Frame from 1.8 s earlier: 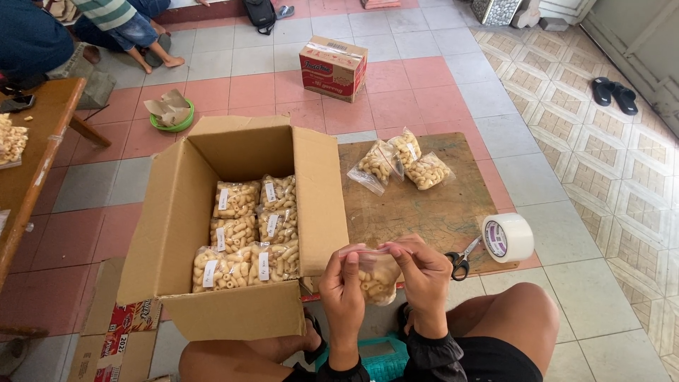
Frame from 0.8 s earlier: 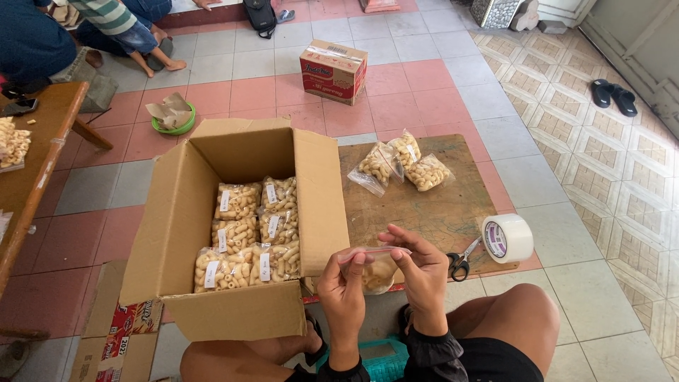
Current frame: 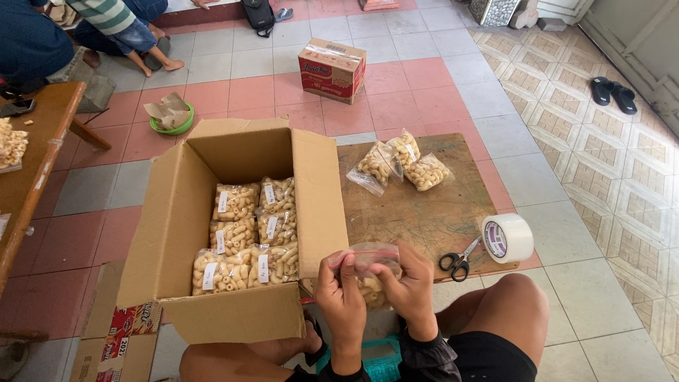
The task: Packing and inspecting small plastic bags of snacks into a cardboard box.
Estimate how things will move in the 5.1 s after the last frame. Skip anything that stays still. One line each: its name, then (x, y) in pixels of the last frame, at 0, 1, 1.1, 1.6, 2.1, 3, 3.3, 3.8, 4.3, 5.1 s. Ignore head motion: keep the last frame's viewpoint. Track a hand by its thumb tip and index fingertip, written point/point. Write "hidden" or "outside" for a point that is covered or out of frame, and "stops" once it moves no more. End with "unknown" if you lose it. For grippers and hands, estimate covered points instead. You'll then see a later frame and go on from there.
clear zip bag of snacks: (372, 278) (375, 282) (376, 282) (396, 265) (390, 270) (362, 262) (407, 248) (364, 243) (277, 233) (229, 237)
left hand: (348, 259)/(352, 259) (353, 258)/(359, 266) (354, 258)/(360, 265) (393, 279)/(380, 252) (395, 275)/(386, 248) (356, 269)/(342, 240) (351, 261)/(346, 240) (369, 268)/(353, 230) (267, 248)/(239, 221) (185, 248)/(171, 229)
right hand: (373, 267)/(378, 263) (384, 256)/(386, 258) (387, 252)/(390, 259) (440, 240)/(433, 253) (404, 258)/(404, 252) (372, 282)/(362, 238) (415, 264)/(415, 222) (379, 257)/(433, 206) (284, 262)/(292, 207) (228, 231)/(221, 218)

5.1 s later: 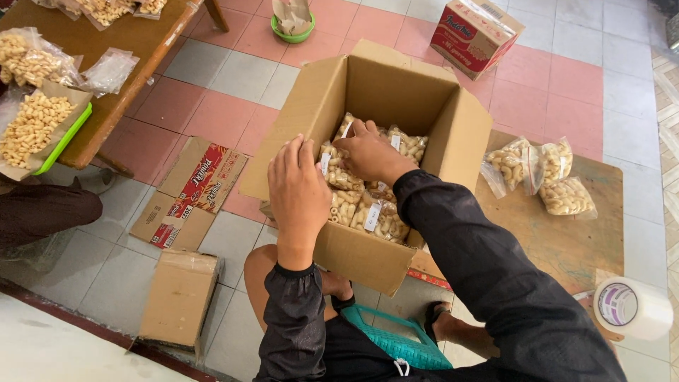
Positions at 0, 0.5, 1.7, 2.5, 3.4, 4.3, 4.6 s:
clear zip bag of snacks: (338, 172) (343, 170) (339, 170) (360, 172) stops
clear zip bag of snacks: (508, 166) (508, 166) (508, 166) (508, 166) (508, 166) (520, 194) (512, 224)
left hand: (317, 168)/(312, 144) (333, 179)/(323, 154) (332, 195)/(328, 172) (378, 179)/(370, 144) (461, 222)/(452, 208) (459, 223)/(454, 207) (504, 229)/(479, 170)
right hand: (342, 166)/(339, 150) (352, 180)/(343, 150) (353, 195)/(344, 154) (392, 170)/(396, 144) (470, 199)/(481, 192) (559, 202)/(563, 189) (562, 217)/(563, 208)

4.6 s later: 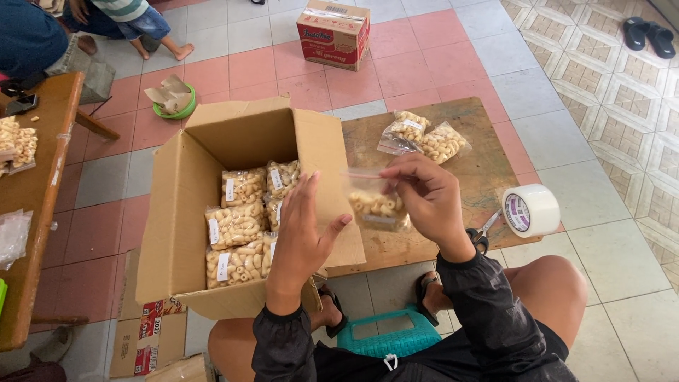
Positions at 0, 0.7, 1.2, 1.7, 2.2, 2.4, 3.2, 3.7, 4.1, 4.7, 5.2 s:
clear zip bag of snacks: (377, 202) (349, 207) (363, 208) (369, 211) (372, 215) (371, 216) (378, 220) (377, 200) (375, 212) (382, 240) (442, 216)
left hand: (351, 217)/(318, 176) (308, 198)/(332, 196) (324, 187)/(341, 180) (334, 194)/(350, 185) (334, 201)/(351, 191) (337, 204)/(350, 193) (341, 201)/(356, 189) (368, 206)/(372, 209) (366, 202)/(352, 185) (358, 199)/(353, 176) (352, 208)/(350, 181)
right hand: (397, 181)/(386, 176) (361, 186)/(367, 156) (391, 176)/(386, 173) (393, 183)/(392, 184) (391, 194)/(390, 181) (380, 203)/(388, 178) (418, 186)/(404, 190) (380, 215)/(391, 183) (367, 247)/(396, 208) (365, 286)/(406, 220) (439, 244)/(497, 199)

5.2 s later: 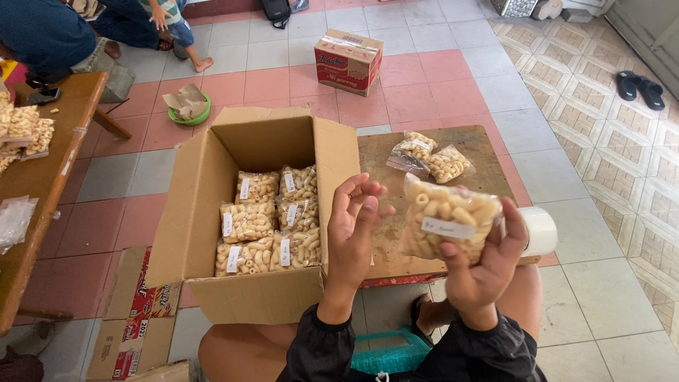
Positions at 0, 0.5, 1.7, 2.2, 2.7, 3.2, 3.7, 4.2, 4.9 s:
clear zip bag of snacks: (450, 221) (437, 205) (391, 167) (331, 166) (248, 151) (235, 173) (245, 181) (248, 184) (251, 182)
left hand: (372, 200)/(370, 178) (427, 243)/(396, 188) (286, 200)/(267, 167) (244, 217)/(211, 196) (228, 221)/(204, 198) (217, 227)/(203, 199) (212, 227)/(205, 199) (214, 221)/(208, 201) (224, 220)/(207, 200)
right hand: (448, 242)/(504, 202) (446, 221)/(483, 180) (400, 187)/(427, 145) (338, 185)/(354, 140) (263, 170)/(259, 126) (252, 173)/(232, 154) (243, 178)/(237, 167) (243, 183)/(241, 161) (241, 134)/(233, 131)

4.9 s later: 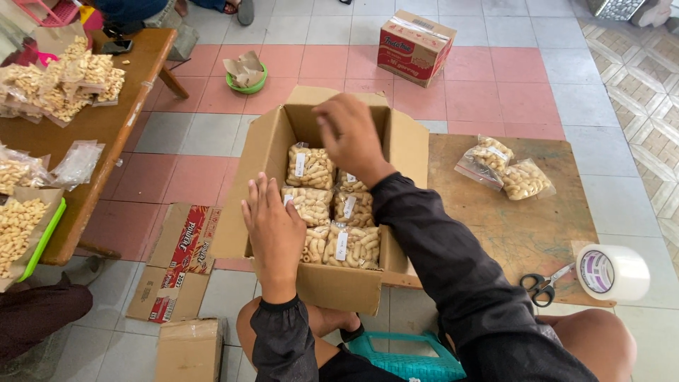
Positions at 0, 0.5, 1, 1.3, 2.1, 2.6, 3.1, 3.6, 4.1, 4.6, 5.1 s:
left hand: (288, 206)/(275, 182) (301, 208)/(276, 183) (302, 211)/(275, 185) (303, 209)/(278, 185) (293, 213)/(277, 187) stops
right hand: (320, 119)/(313, 115) (551, 138)/(557, 128) (501, 201)/(519, 175) (502, 203)/(519, 177) (474, 201)/(479, 190) (474, 205)/(477, 185) (474, 206)/(484, 176) (474, 208)/(482, 180) stops

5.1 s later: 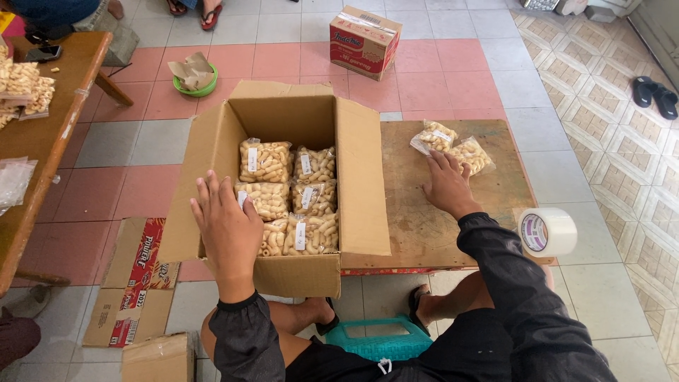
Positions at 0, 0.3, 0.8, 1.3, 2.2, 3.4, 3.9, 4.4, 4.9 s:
clear zip bag of snacks: (434, 138) (433, 138) (431, 140) (426, 144) (421, 148) (412, 150) (405, 164) (403, 175) (403, 171)
left hand: (248, 204)/(228, 181) (249, 204)/(228, 181) (255, 204)/(228, 182) (259, 204)/(230, 182) (376, 215)/(358, 212) (396, 181)/(387, 159) (392, 166)/(389, 127) (395, 157)/(392, 159) (392, 153)/(388, 159)
right hand: (424, 188)/(428, 159) (422, 189)/(428, 160) (419, 189)/(423, 159) (419, 173)/(423, 148) (427, 168)/(429, 149) (417, 165)/(419, 147) (414, 162)/(410, 149) (419, 163)/(413, 151) (427, 158)/(427, 145)

